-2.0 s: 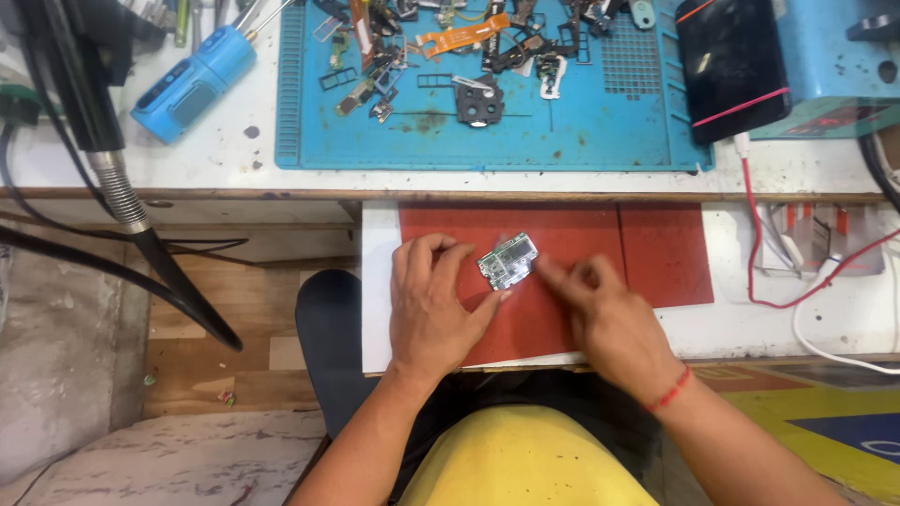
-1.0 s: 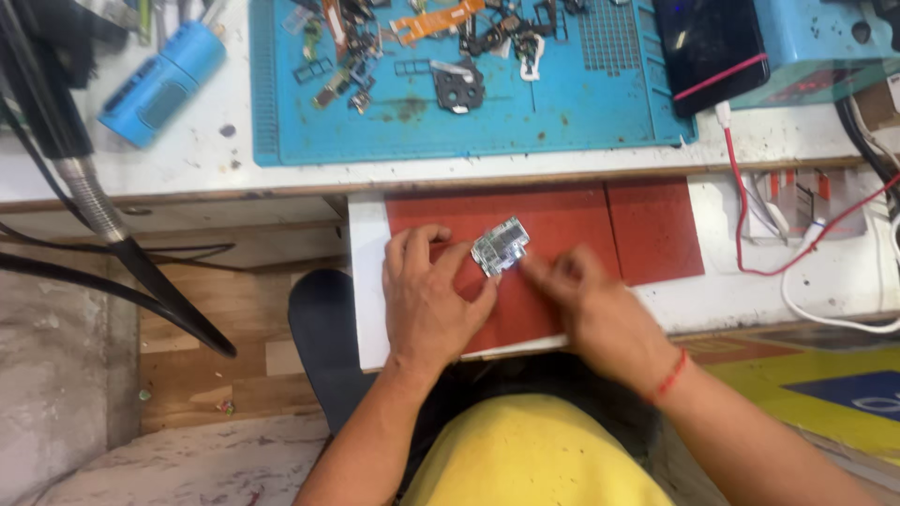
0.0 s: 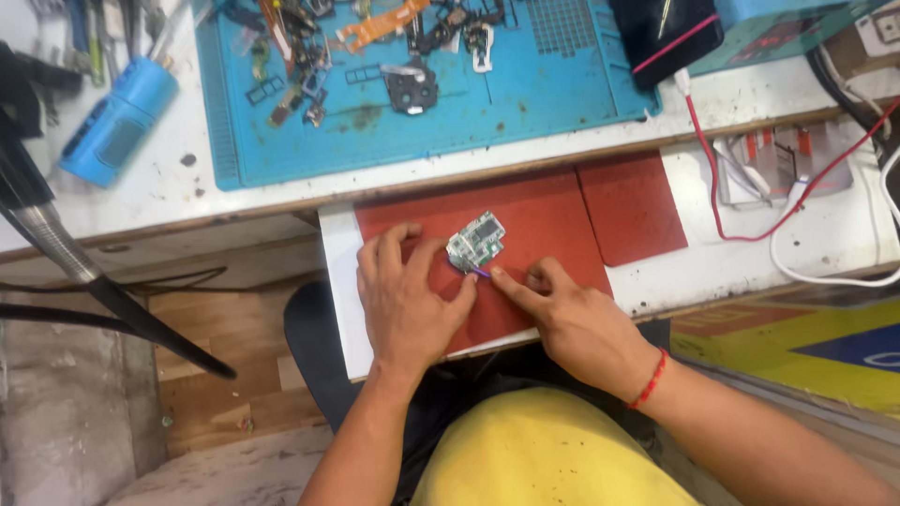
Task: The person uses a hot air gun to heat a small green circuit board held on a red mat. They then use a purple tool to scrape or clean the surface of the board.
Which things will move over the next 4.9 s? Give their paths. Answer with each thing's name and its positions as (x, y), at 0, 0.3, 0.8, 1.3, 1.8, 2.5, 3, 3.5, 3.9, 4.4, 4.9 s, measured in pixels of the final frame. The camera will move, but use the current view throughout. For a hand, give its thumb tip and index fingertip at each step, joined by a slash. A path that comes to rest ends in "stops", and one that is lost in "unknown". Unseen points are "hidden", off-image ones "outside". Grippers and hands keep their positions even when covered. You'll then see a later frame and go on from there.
small green circuit board: (477, 240) (478, 243) (473, 248) (467, 250) (476, 260) (477, 262) (452, 248) (455, 247) stops
purple cleaning brush: (478, 270) (500, 242) (489, 250) (488, 258) (508, 277) (489, 269) (490, 283) (467, 266) (468, 264) (470, 261) (479, 232)
left hand: (472, 275)/(445, 243) (470, 277)/(445, 242) (472, 279)/(444, 249) (471, 286)/(438, 256) (470, 293)/(443, 264) (466, 291)/(437, 251) (471, 294)/(438, 236) (457, 284)/(426, 231) stops
right hand: (552, 297)/(502, 253) (553, 287)/(511, 239) (534, 291)/(495, 250) (546, 307)/(493, 267) (573, 303)/(519, 261) (549, 288)/(499, 252) (553, 308)/(502, 272) (533, 300)/(480, 261) (532, 295)/(486, 259) (534, 283)/(485, 243) (534, 282)/(485, 242)

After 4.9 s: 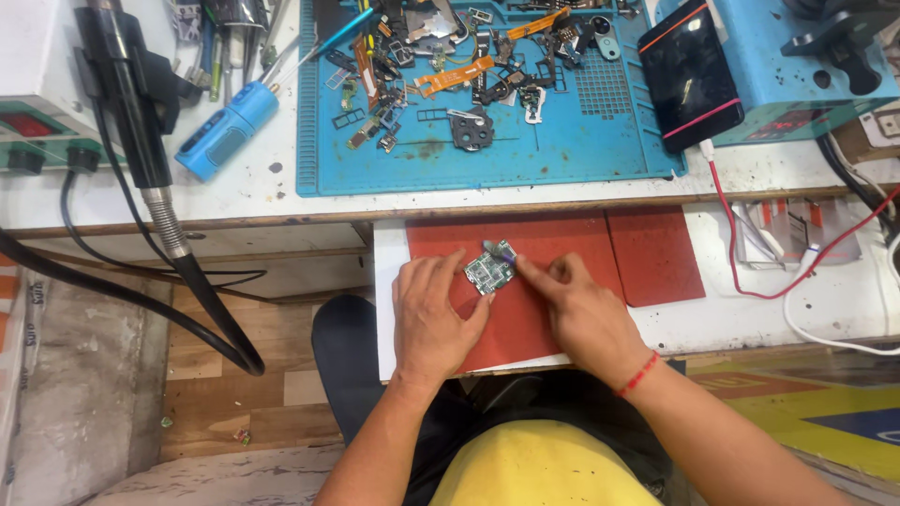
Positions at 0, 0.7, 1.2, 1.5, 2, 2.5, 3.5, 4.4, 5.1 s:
purple cleaning brush: (508, 257) (517, 258) (505, 250) (500, 285) (510, 276) (520, 288) (502, 295) stops
left hand: (487, 299)/(463, 251) (491, 296)/(465, 265) (489, 292)/(465, 260) (486, 298)/(461, 267) (485, 303)/(466, 268) (491, 307)/(469, 266) (494, 303)/(464, 280) (493, 302)/(468, 275) (495, 300)/(468, 270)
right hand: (553, 307)/(512, 267) (561, 314)/(522, 271) (557, 306)/(516, 262) (561, 313)/(519, 273) (569, 318)/(521, 281) (575, 324)/(525, 280) (563, 323)/(517, 280) (561, 317)/(520, 274) (555, 316)/(518, 279)

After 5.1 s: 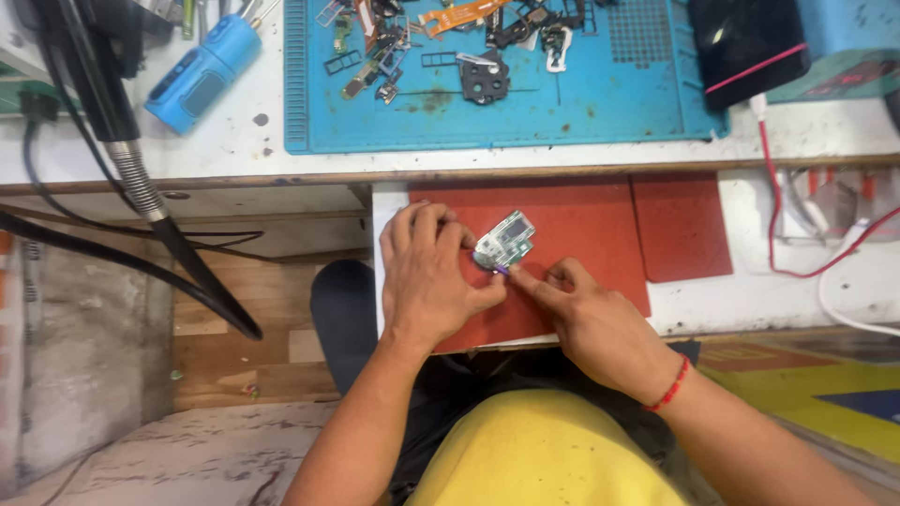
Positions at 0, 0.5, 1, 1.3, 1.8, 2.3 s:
purple cleaning brush: (499, 268) (532, 253) (529, 224) (532, 257) (501, 266) (513, 226)
left hand: (495, 277)/(466, 244) (500, 278)/(464, 245) (493, 271)/(474, 235) (496, 269)/(475, 229) stops
right hand: (560, 294)/(521, 254) (582, 287)/(540, 238) (578, 280)/(536, 235) (596, 303)/(551, 253) (564, 288)/(520, 251) (562, 277)/(522, 240)

